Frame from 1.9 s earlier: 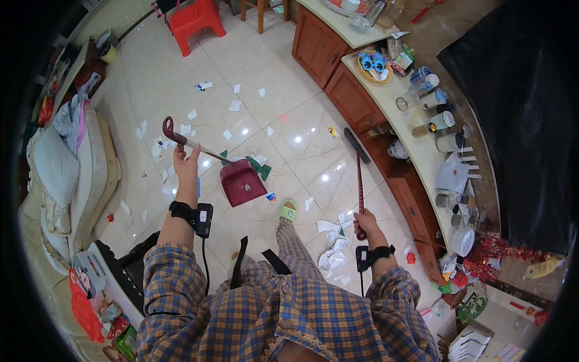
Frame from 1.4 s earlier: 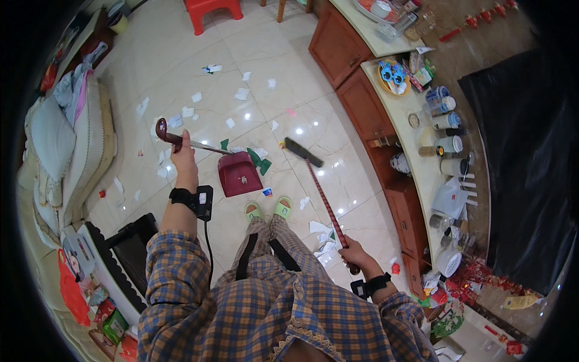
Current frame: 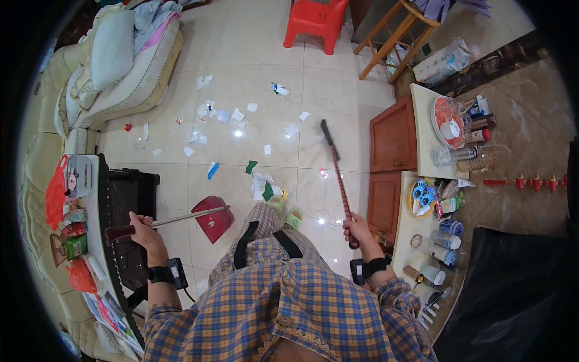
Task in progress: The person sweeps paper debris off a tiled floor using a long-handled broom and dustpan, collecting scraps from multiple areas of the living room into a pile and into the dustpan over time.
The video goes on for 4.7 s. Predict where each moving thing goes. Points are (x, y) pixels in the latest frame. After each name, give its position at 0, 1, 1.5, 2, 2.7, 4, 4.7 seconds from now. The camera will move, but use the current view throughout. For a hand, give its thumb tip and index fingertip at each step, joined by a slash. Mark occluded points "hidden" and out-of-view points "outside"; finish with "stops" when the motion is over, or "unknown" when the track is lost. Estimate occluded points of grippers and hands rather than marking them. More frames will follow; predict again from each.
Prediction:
long-handled broom: (338, 172) (280, 126) (288, 89) (256, 135) (285, 154) (334, 206) (335, 217)
maroon long-handled dustpan: (213, 217) (204, 157) (199, 194) (215, 222) (231, 263) (255, 304) (266, 258)
left hand: (131, 212)/(141, 220) (144, 181)/(153, 186) (152, 240)/(160, 240) (179, 290)/(186, 289) (208, 324)/(208, 323) (234, 345)/(234, 343) (276, 282)/(276, 277)
right hand: (344, 224)/(345, 216) (336, 158)/(333, 157) (309, 110)/(308, 107) (303, 151)/(297, 148) (344, 171)/(340, 167) (374, 232)/(371, 228) (386, 246)/(380, 239)

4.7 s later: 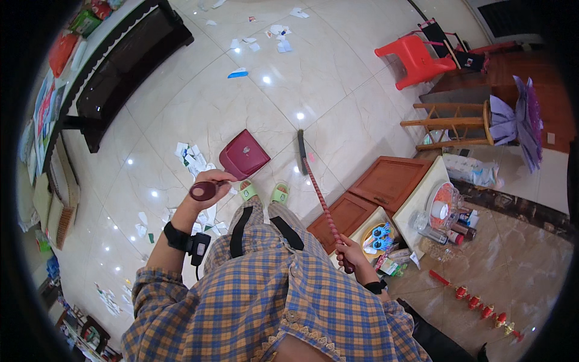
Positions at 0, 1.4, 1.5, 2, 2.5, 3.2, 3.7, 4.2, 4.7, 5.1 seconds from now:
long-handled broom: (315, 186) (345, 196) (336, 194) (346, 189) (306, 188) (326, 126) (324, 56) (331, 26) outside outside
maroon long-handled dustpan: (242, 157) (299, 158) (299, 158) (295, 162) (276, 163) (213, 131) (212, 70) (247, 7) outside outside
pink paper scrap: (313, 156) (313, 156) (296, 156) (279, 158) (257, 151) (223, 141) (206, 116) (234, 72) (242, 38) (244, 50)
left hand: (228, 187)/(234, 182) (285, 185)/(288, 180) (285, 186)/(288, 180) (278, 190)/(279, 184) (264, 188)/(264, 183) (168, 143)/(169, 141) (148, 94)/(150, 96) (185, 11)/(188, 15) outside outside
right hand: (336, 247)/(334, 236) (349, 266)/(352, 243) (347, 265)/(348, 243) (351, 254)/(353, 237) (342, 262)/(344, 246) (345, 172)/(346, 168) (356, 100)/(352, 93) (361, 52)/(359, 50) (358, 8)/(355, 8) (353, 5)/(351, 4)

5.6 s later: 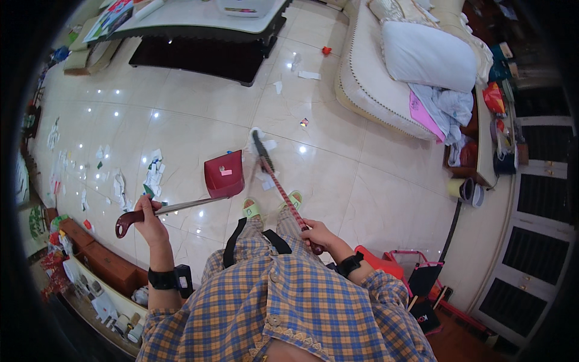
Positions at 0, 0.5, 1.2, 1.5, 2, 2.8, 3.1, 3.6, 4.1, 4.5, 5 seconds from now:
long-handled broom: (276, 183) (255, 169) (312, 147) (307, 122) (326, 77) (343, 38) (329, 55) (260, 98) (203, 125) (187, 141) (186, 162)
maroon long-handled dustpan: (224, 176) (175, 193) (205, 151) (233, 117) (239, 86) (259, 64) (261, 72) (220, 126) (199, 238) (227, 246) (258, 210)
pink paper scrap: (227, 172) (177, 189) (206, 148) (235, 113) (241, 82) (260, 62) (260, 69) (218, 122) (196, 235) (223, 244) (255, 210)
small crumpled red scrap: (327, 51) (327, 51) (327, 51) (327, 51) (327, 51) (327, 44) (303, 59) (230, 116) (169, 189) (169, 189) (161, 199)
left hand: (143, 199)/(148, 196) (121, 227)/(125, 223) (126, 186)/(132, 184) (138, 152)/(144, 152) (161, 111)/(164, 111) (192, 100)/(193, 104) (188, 125)/(191, 128) (184, 233)/(187, 230) (234, 307)/(234, 304) (274, 311)/(274, 308) (320, 296)/(320, 291)
right hand: (300, 234)/(297, 218) (301, 226)/(300, 207) (345, 198)/(338, 186) (351, 174)/(347, 160) (354, 122)/(353, 120) (359, 63)/(358, 61) (363, 86)/(360, 83) (309, 104)/(303, 102) (248, 112)/(244, 109) (217, 120)/(214, 118) (216, 99)/(210, 111)

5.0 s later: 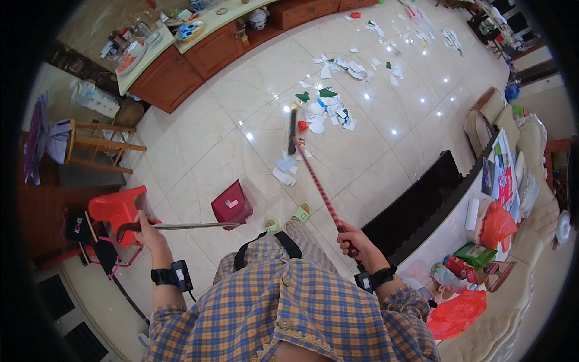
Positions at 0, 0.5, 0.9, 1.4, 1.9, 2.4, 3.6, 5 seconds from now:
long-handled broom: (312, 174) (267, 220) (317, 162) (338, 119) (306, 93) (350, 66) (388, 43) (400, 26)
maroon long-handled dustpan: (232, 206) (205, 208) (200, 211) (234, 174) (257, 115) (253, 80) (304, 36) outside
pink paper scrap: (233, 204) (207, 205) (201, 208) (235, 171) (259, 112) (255, 77) (306, 35) outside
small crumpled red scrap: (302, 126) (278, 133) (295, 119) (319, 79) (319, 79) (353, 56) (420, 73) (420, 73)
left hand: (139, 210)/(143, 211) (143, 238)/(147, 238) (144, 232)/(146, 232) (153, 193)/(156, 194) (181, 128)/(182, 129) (202, 91)/(203, 93) (241, 22)/(240, 24) outside
right hand: (339, 237)/(336, 222) (315, 242)/(314, 238) (351, 194)/(351, 191) (363, 157)/(362, 152) (344, 113)/(344, 116) (362, 97)/(362, 95) (399, 61)/(400, 61) (402, 40)/(402, 42)

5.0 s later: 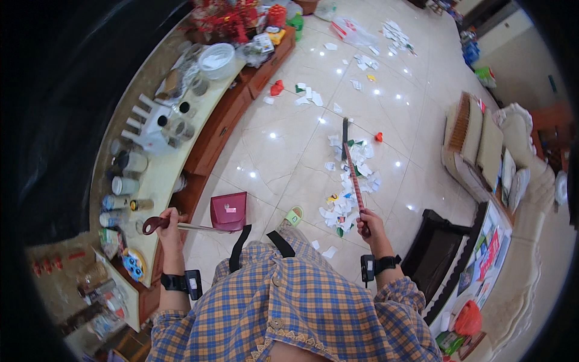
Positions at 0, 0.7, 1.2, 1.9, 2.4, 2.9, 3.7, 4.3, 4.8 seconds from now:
long-handled broom: (351, 167) (362, 260) (320, 259) (363, 190) (378, 222) (383, 208) (390, 150) (409, 122) (418, 167)
maroon long-handled dustpan: (229, 213) (305, 147) (306, 158) (294, 153) (314, 146) (313, 144) (310, 90) (330, 109) (334, 117)
pink paper scrap: (231, 210) (310, 147) (311, 158) (297, 154) (317, 145) (316, 143) (312, 89) (332, 108) (335, 116)
small yellow wrapper: (333, 198) (333, 198) (333, 198) (334, 164) stops
left hand: (174, 211)/(174, 210) (257, 115)/(257, 113) (268, 108)/(269, 108) (264, 109)/(263, 109) (264, 102)/(263, 103) (266, 95)/(264, 96) (272, 78)/(269, 78) (275, 79)/(272, 80) (276, 92)/(274, 92)
right hand: (360, 216)/(360, 212) (320, 292)/(325, 291) (297, 268)/(297, 271) (341, 222)/(342, 222) (361, 243)/(362, 244) (372, 224)/(375, 226) (386, 161)/(389, 163) (408, 155)/(410, 157) (414, 185)/(416, 187)

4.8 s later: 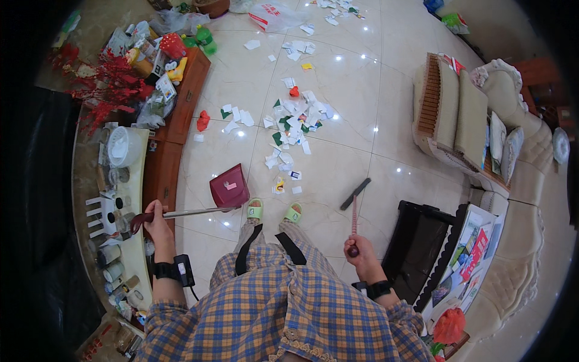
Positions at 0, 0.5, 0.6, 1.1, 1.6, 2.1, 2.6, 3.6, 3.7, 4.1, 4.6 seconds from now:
long-handled broom: (355, 210) (342, 173) (337, 163) (291, 202) (290, 233) (332, 137) (333, 141) (334, 179) (333, 169) (301, 194) (324, 116)
maroon long-handled dustpan: (230, 189) (226, 186) (223, 186) (223, 218) (214, 245) (230, 239) (265, 222) (247, 279) (249, 277) (262, 253) (261, 211)
pink paper scrap: (232, 186) (228, 182) (226, 183) (224, 215) (215, 242) (230, 235) (264, 219) (246, 276) (248, 274) (261, 250) (260, 209)
small yellow wrapper: (280, 185) (280, 185) (280, 185) (280, 185) (280, 185) (293, 140) (294, 117) (294, 117) (294, 117) (294, 117) hidden
left hand: (157, 203)/(157, 202) (156, 219)/(156, 217) (157, 224)/(157, 222) (161, 251)/(162, 249) (168, 283)/(168, 282) (187, 296)/(188, 295) (202, 298)/(200, 297) (217, 324)/(216, 322) (217, 324)/(217, 321) (218, 312)/(218, 311) (218, 294)/(217, 293)
right hand: (349, 237)/(352, 236) (346, 210)/(349, 207) (351, 212)/(352, 207) (344, 260)/(341, 244) (349, 254)/(345, 246) (385, 156)/(380, 148) (388, 179)/(381, 168) (377, 210)/(373, 205) (376, 210)/(371, 201) (357, 199)/(352, 197) (370, 128)/(370, 127)

